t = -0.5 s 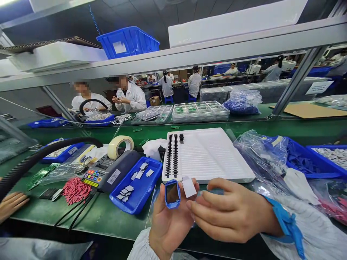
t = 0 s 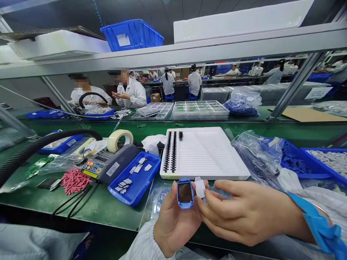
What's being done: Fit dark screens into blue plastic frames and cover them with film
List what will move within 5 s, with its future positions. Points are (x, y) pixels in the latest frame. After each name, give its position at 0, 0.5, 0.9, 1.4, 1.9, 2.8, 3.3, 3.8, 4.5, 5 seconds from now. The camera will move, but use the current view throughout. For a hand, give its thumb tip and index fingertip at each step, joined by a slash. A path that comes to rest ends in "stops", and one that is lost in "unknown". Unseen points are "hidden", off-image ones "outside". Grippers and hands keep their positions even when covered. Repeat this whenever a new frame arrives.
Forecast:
blue plastic frame with dark screen: (185, 194) (187, 198) (189, 203) (189, 205) (188, 200) (189, 200) (189, 199) (200, 201) (198, 209) (196, 203)
white backing sheet: (200, 188) (213, 175) (194, 201) (189, 206) (188, 201) (188, 201) (189, 200) (201, 203) (199, 211) (197, 207)
left hand: (179, 180)/(194, 183) (179, 183)/(195, 193) (184, 187)/(201, 186) (183, 192)/(196, 191) (183, 188)/(199, 190) (183, 184)/(193, 194) (182, 185)/(194, 192) (192, 193)/(207, 196) (193, 200)/(205, 209) (192, 198)/(198, 198)
right hand: (217, 221)/(203, 212) (225, 183)/(222, 184) (203, 200)/(201, 186) (198, 201)/(194, 194) (199, 225)/(199, 223) (299, 179)/(299, 178) (306, 180)/(313, 188) unknown

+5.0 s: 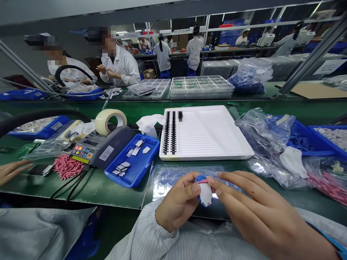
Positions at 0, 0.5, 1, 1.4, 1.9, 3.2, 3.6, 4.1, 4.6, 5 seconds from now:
blue plastic frame with dark screen: (204, 190) (205, 191) (208, 187) (215, 190) (213, 188) (181, 166) stops
left hand: (200, 185)/(205, 183) (203, 183)/(208, 184) (207, 186)/(211, 178) (197, 179)/(205, 164) (199, 174)/(221, 179) (176, 160)/(184, 162) stops
right hand: (230, 207)/(213, 198) (221, 204)/(207, 188) (211, 199)/(206, 180) (216, 188)/(207, 180) (216, 171)/(205, 186) (194, 187)/(190, 177) (195, 187)/(193, 178) (197, 189)/(193, 177) (203, 193)/(197, 183) (203, 191)/(198, 187)

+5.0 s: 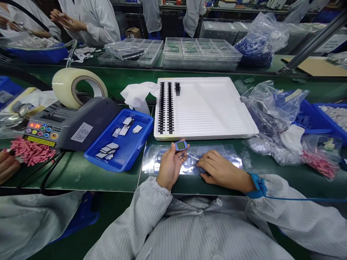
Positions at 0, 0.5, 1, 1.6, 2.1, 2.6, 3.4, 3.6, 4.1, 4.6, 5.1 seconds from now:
blue plastic frame with dark screen: (181, 145) (181, 146) (191, 157) (189, 160) (186, 167) (198, 180) (200, 174) (199, 175) (196, 166) (197, 166) (201, 169)
blue-bordered oval cover film: (200, 168) (209, 165) hidden hidden hidden hidden hidden hidden hidden hidden hidden
left hand: (175, 141)/(184, 141) (174, 142)/(183, 142) (177, 148)/(195, 151) (177, 151)/(196, 155) (171, 166)/(190, 154) unknown
right hand: (203, 171)/(198, 168) (208, 168)/(207, 161) (197, 160)/(198, 161) (195, 165)/(199, 174) (196, 172)/(209, 179) (212, 169)/(230, 176) (212, 170)/(228, 169) (208, 173)/(226, 165) (200, 154)/(219, 154) (201, 151)/(219, 153) (211, 162)/(222, 159)

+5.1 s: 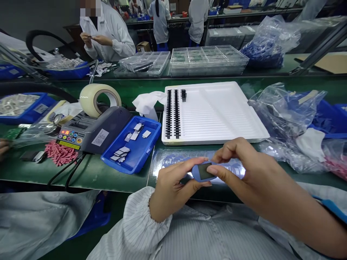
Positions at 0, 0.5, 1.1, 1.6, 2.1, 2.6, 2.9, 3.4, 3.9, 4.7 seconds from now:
blue plastic frame with dark screen: (205, 172) (204, 176) (209, 174) (203, 172) (202, 174) (202, 169) (209, 173) (213, 185) (214, 186) (217, 179)
left hand: (209, 184)/(209, 159) (206, 187)/(206, 162) (213, 185)/(211, 161) (209, 183)/(205, 157) (208, 184)/(205, 160) (204, 183)/(202, 152) (204, 182)/(209, 166) (207, 194)/(211, 186) (212, 195)/(212, 187) (210, 187)/(206, 191)
right hand: (215, 165)/(225, 163) (224, 183)/(227, 181) (218, 184)/(224, 164) (217, 180)/(231, 165) (210, 173)/(221, 161) (214, 166)/(234, 166) (226, 178)/(254, 196) (228, 184)/(251, 203) (226, 185)/(232, 203) (224, 174)/(224, 174)

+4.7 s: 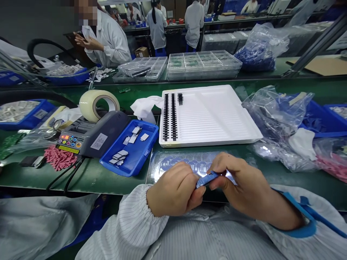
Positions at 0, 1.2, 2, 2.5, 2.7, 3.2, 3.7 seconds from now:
dark glass screen: hidden hidden (181, 97) (222, 109) (236, 132) (234, 167) (238, 182)
left hand: (202, 186)/(199, 190) (227, 178)/(218, 170) (185, 101)/(183, 96) (222, 103)/(212, 112) (242, 137)/(224, 143) (242, 187)/(239, 157) (243, 211)/(256, 172)

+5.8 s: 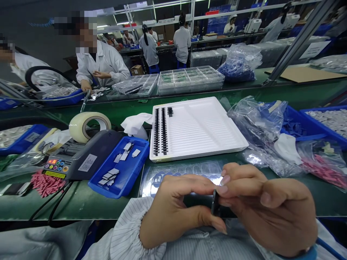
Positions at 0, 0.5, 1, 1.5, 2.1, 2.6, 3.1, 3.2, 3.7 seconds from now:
dark glass screen: (215, 203) (216, 204) (216, 204) (211, 199) (208, 199) (214, 212) (214, 218) (214, 221) (214, 225)
left hand: (226, 237)/(228, 193) (223, 237)/(229, 194) (223, 236)/(228, 195) (219, 227)/(220, 196) (227, 225)/(222, 194) (230, 242)/(226, 208) (230, 250)/(228, 222) (232, 254)/(229, 223) (231, 255)/(229, 231)
right hand: (238, 198)/(269, 211) (245, 204)/(280, 215) (244, 202)/(274, 217) (222, 193)/(255, 198) (219, 197)/(253, 204) (225, 206)/(267, 218) (222, 206)/(261, 217) (222, 208)/(265, 223) (223, 212)/(263, 231)

